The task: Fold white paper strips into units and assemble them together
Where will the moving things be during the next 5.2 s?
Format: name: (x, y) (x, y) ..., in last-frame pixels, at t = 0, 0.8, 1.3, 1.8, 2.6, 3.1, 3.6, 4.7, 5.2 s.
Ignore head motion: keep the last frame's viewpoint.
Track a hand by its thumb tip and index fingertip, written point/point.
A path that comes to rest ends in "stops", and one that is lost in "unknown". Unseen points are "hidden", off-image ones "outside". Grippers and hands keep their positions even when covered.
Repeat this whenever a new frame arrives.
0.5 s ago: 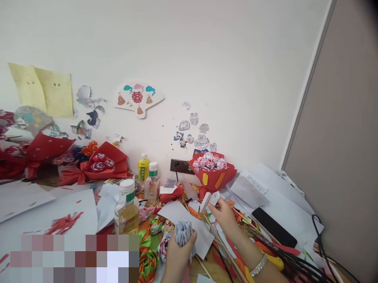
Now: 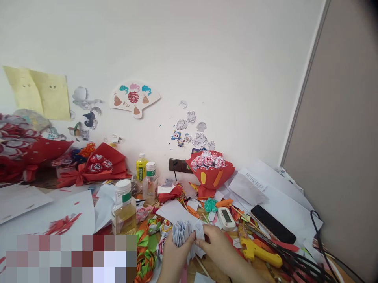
bundle of folded white paper units: (182, 234) (180, 236) (178, 236) (176, 236) (181, 240) (189, 239) (191, 240) (187, 241) (184, 241)
folded white paper strip: (200, 231) (195, 236) (190, 242) (186, 243) (191, 241) hidden hidden hidden hidden
folded orange paper strip: (224, 203) (224, 203) (224, 203) (224, 203) (224, 203) (224, 203) (224, 203) (207, 246) (201, 235)
left hand: (195, 230)/(188, 226) (192, 233)/(184, 227) (188, 234)/(184, 229) (187, 233)/(184, 230) (193, 233)/(190, 228) (200, 243)/(196, 234) (198, 246)/(197, 235) (197, 240)/(191, 233) unknown
right hand: (197, 241)/(194, 238) (199, 235)/(200, 247) (203, 243)/(195, 239) (200, 250)/(189, 231) (199, 240)/(190, 242) (206, 208)/(202, 206) (201, 197)/(198, 199) (211, 242)/(210, 235) (207, 235)/(201, 235)

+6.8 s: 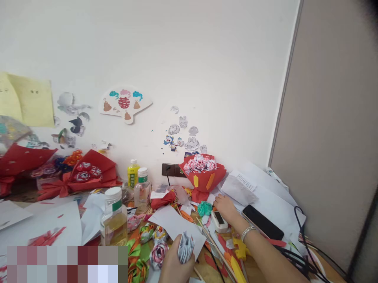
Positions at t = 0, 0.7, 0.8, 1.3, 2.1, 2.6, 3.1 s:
bundle of folded white paper units: (185, 248) (178, 245) (178, 245) (175, 246) (171, 244) (173, 244) (176, 245)
folded orange paper strip: hidden hidden hidden (195, 251) (191, 253) (184, 240) (185, 240)
folded red paper strip: hidden (188, 241) (188, 240) (184, 236) (178, 231) hidden hidden
left hand: (192, 252)/(192, 240) (191, 243)/(184, 239) (191, 243)/(184, 239) (189, 242)/(182, 237) (186, 239)/(179, 237) unknown
right hand: (217, 205)/(215, 207) (195, 253)/(194, 253) (196, 252)/(195, 253) (192, 258)/(196, 258) (194, 259)/(195, 274) (191, 261)/(189, 262) (192, 261)/(188, 239)

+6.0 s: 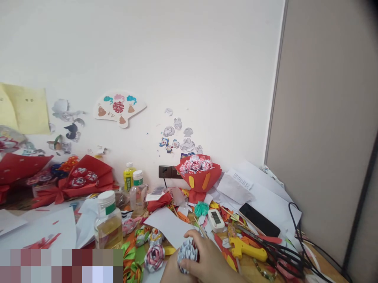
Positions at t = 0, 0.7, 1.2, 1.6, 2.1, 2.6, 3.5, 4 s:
bundle of folded white paper units: (187, 255) (181, 255) (178, 252) (180, 255) (179, 254) stops
folded orange paper strip: hidden (194, 264) (197, 261) (194, 254) (195, 245) (197, 242) (195, 249) (194, 252)
left hand: (198, 264)/(200, 251) (196, 260)/(192, 250) (192, 253)/(186, 246) (191, 258)/(191, 249) (191, 261)/(190, 253) (191, 259)/(189, 251) (188, 247)/(186, 243) (191, 250)/(185, 240)
right hand: (185, 268)/(185, 239) (193, 254)/(192, 249) (198, 242)/(199, 244) (194, 240)/(195, 234) (195, 237)/(196, 236) (195, 233)/(197, 239) (197, 237)/(194, 239) (192, 241)/(188, 245)

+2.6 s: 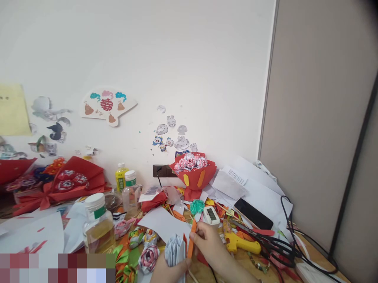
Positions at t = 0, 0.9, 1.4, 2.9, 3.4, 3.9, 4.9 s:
folded orange paper strip: (191, 240) (190, 247) (188, 250) hidden hidden hidden hidden
left hand: (186, 257)/(184, 249) (183, 246)/(181, 242) (186, 248)/(180, 238) (188, 259)/(190, 252) (188, 266)/(189, 261) (188, 268)/(189, 256) (182, 252)/(178, 245)
right hand: (190, 231)/(192, 237) (192, 235)/(189, 237) (187, 240)/(183, 244) (179, 261)/(179, 231) (192, 229)/(184, 220) (202, 221)/(200, 224) (192, 262)/(186, 267)

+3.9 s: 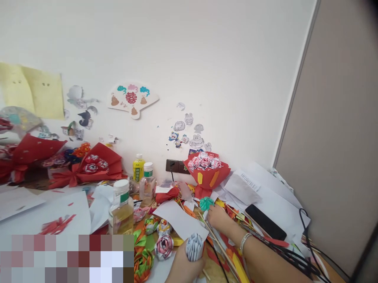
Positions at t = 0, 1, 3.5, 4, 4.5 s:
bundle of folded white paper units: (194, 248) (184, 243) hidden (188, 245) (191, 247)
folded yellow paper strip: hidden hidden (224, 205) (207, 250) (207, 258)
left hand: (200, 261)/(201, 250) (195, 245)/(190, 238) unknown
right hand: (211, 220)/(209, 222) (206, 256)/(200, 259) (232, 207)/(226, 203) (209, 259)/(204, 249) (212, 256)/(205, 246)

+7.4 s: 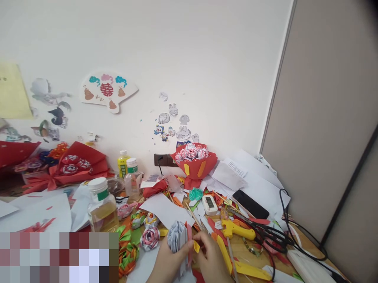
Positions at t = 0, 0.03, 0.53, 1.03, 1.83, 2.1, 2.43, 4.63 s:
bundle of folded white paper units: (179, 239) (179, 239) (179, 239) (174, 243) (188, 247) (177, 235) (177, 232) (218, 244)
folded yellow paper strip: (196, 247) (197, 247) (192, 263) (183, 243) (185, 254) (186, 258) (187, 233) hidden
right hand: (196, 245)/(192, 247) (196, 246)/(192, 247) (190, 245)/(193, 252) (185, 252)/(189, 261) (193, 255)/(191, 228) (188, 279)/(181, 262) outside (211, 242)/(213, 228)

